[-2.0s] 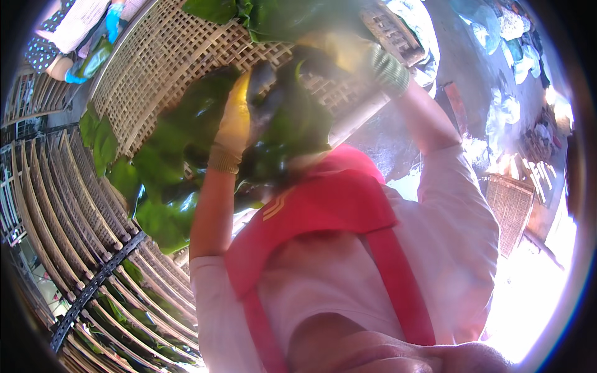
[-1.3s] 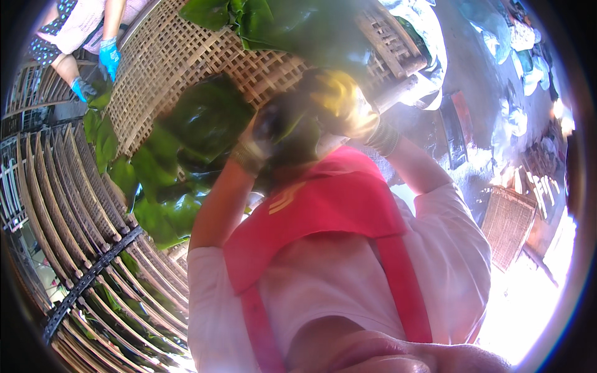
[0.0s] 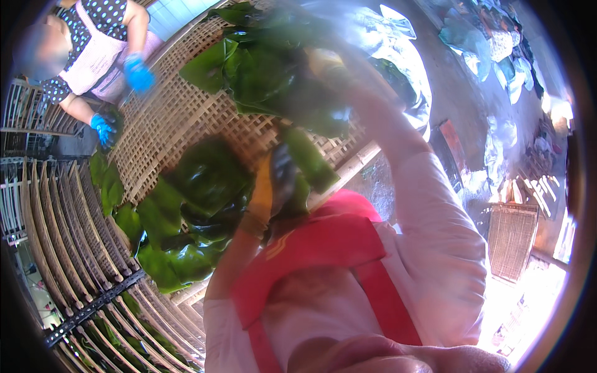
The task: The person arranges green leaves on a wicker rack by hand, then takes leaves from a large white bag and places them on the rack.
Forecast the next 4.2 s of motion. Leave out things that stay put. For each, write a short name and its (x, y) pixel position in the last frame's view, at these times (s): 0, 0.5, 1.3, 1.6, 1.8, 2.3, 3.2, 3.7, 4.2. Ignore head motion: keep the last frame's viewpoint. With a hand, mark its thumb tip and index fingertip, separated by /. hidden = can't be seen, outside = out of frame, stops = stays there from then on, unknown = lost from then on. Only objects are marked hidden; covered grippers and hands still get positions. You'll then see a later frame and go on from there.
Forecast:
small glossy green leaf: (289, 196) (278, 190) stops
broad green leaf: hidden hidden (269, 69) (259, 74) (244, 79) (259, 115) (135, 160) (180, 128) (167, 136)
left hand: (293, 165)/(288, 146) (277, 172)/(271, 153) (254, 203)/(252, 189) (250, 206)/(246, 193) (234, 197)/(229, 180) (197, 126)/(218, 106) (113, 204)/(108, 196) (153, 156)/(154, 151) (182, 146)/(187, 135)
right hand: (309, 56)/(306, 54) (313, 64)/(308, 57) (294, 58)/(294, 51) (282, 61)/(277, 51) (284, 57)/(275, 49) (247, 98)/(217, 78) (160, 140)/(149, 121) (218, 103)/(206, 79) (273, 80)/(276, 65)

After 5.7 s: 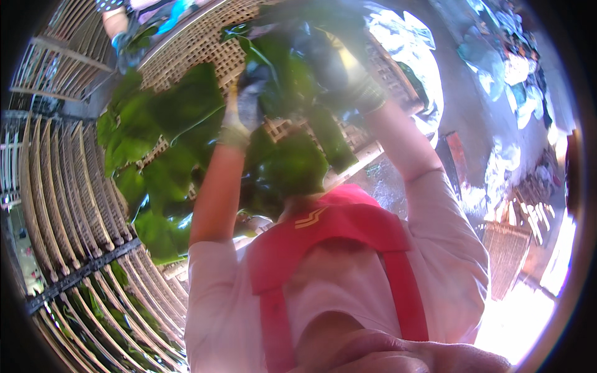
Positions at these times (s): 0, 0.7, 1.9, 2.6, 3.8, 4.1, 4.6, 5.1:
woven wicker tray: (238, 112) (238, 112) (219, 131) (236, 113) (229, 115) stops
large rounded green leaf: hidden hidden hidden hidden (291, 81) (291, 81) (301, 90) (298, 66)
left hand: (260, 80)/(259, 64) (281, 166)/(281, 148) (242, 233)/(233, 223) (209, 251)/(199, 246) (171, 265)/(159, 265) (215, 170)/(219, 155) (253, 76)/(250, 70) (285, 78)/(281, 66)
right hand: (305, 36)/(293, 30) (330, 45)/(314, 26) (277, 206)/(257, 206) (375, 93)/(367, 84) (331, 81)/(315, 58) (307, 17)/(300, 10) (331, 50)/(325, 23) (316, 90)/(314, 66)

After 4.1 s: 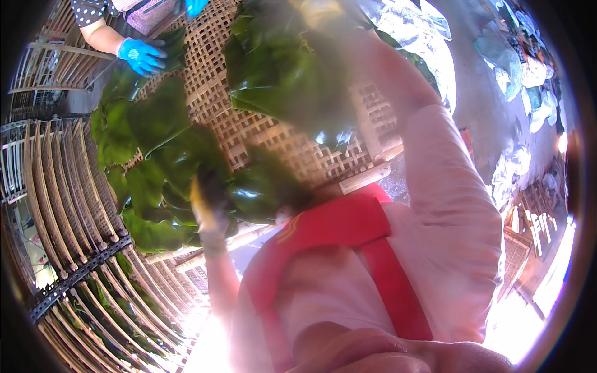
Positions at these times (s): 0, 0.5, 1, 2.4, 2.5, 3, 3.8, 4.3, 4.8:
large rounded green leaf: (289, 79) (297, 89) (289, 68) (317, 118) (311, 119) (324, 155) (313, 157) stops
dark green leaf: hidden hidden hidden hidden hidden hidden (262, 73) (243, 98) (250, 128)
left hand: (199, 185)/(206, 166) (242, 78)/(239, 70) (266, 94)/(261, 78) (252, 144)/(264, 121) (255, 146)/(270, 122) (281, 125)/(287, 113) (256, 82)/(243, 67) (224, 103)/(233, 79) (214, 131)/(214, 110)
right hand: (304, 8)/outside (330, 48)/(322, 16) (307, 99)/(306, 70) (339, 129)/(329, 85) (330, 130)/(320, 85) (362, 170)/(350, 154) (305, 50)/(287, 39) (287, 34)/(269, 25) (293, 88)/(271, 80)

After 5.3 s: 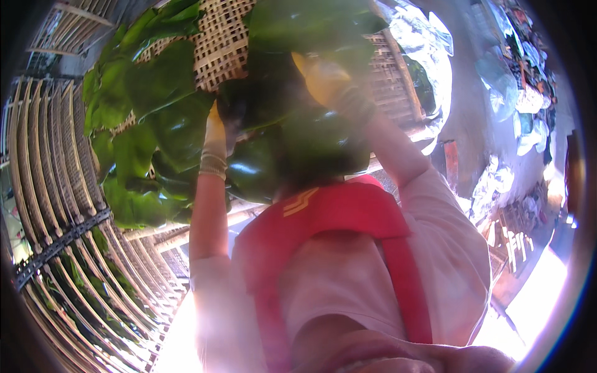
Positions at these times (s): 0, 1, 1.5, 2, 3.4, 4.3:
dark green leaf: (266, 98) (287, 94) (287, 94) (287, 94) (287, 94) hidden
wide bright green leaf: hidden (258, 30) (259, 33) (214, 56) (225, 64) (225, 64)
shiny green leaf: hidden hidden hidden (337, 28) (345, 26) (319, 66)
left hand: (242, 104)/(240, 93) (255, 56)/(260, 50) (222, 39)/(230, 27) (177, 76)/(178, 50) (289, 36)/(292, 16) (277, 58)/(273, 54)
right hand: (306, 70)/(300, 54) (271, 38)/(259, 27) (321, 37)/(318, 9) (252, 13)/(232, 15) (374, 1)/outside (343, 27)/(339, 16)

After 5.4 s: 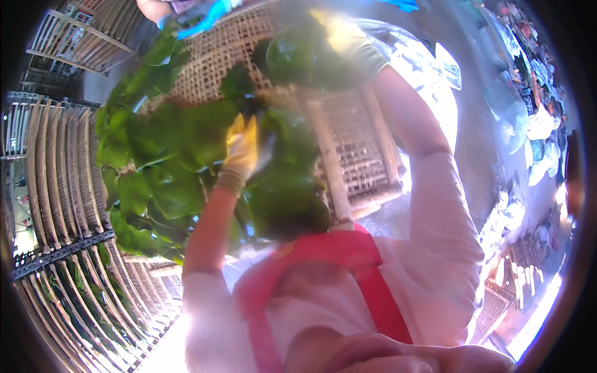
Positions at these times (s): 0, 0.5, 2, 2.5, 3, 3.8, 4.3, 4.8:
light green leaf: (303, 56) (294, 62) (307, 62) (299, 67) (254, 103) (190, 128) (203, 125) (203, 125)
rounded green leaf: hidden hidden hidden hidden (299, 68) (269, 77) (287, 119) (287, 119)
left hand: (267, 135)/(259, 111) (254, 145)/(240, 124) (262, 145)/(266, 126) (264, 102)/(266, 79) (249, 115)/(249, 99) (218, 111)/(212, 95) (254, 111)/(254, 97) (250, 113)/(250, 96)
right hand: (323, 27)/(308, 13) (318, 71)/(302, 46) (316, 19)/(311, 14) (294, 21)/(287, 10) (290, 108)/(287, 86) (271, 67)/(267, 58) (338, 84)/(335, 70) (341, 51)/(337, 42)

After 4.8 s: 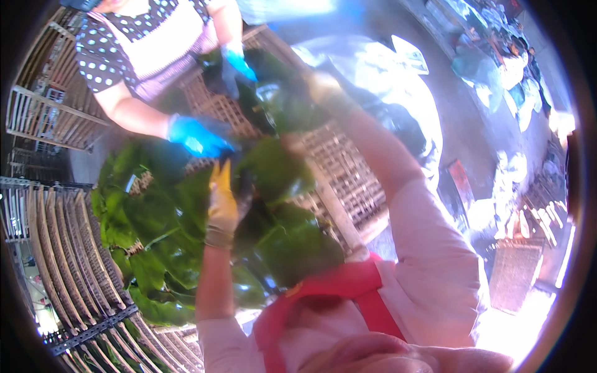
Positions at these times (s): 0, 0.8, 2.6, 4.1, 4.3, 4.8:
woven wicker tray: (205, 191) (205, 191) (205, 191) (203, 205) (206, 204) (200, 202)
left hand: (238, 174)/(234, 158) (235, 200)/(233, 176) (235, 180)/(239, 163) (241, 313)/(241, 302) (236, 291)/(234, 280) (225, 298)/(224, 289)
right hand: (306, 85)/(300, 77) (304, 65)/(295, 61) (328, 129)/(316, 124) (359, 215)/(355, 204) (351, 217)/(348, 206) (341, 202)/(332, 193)

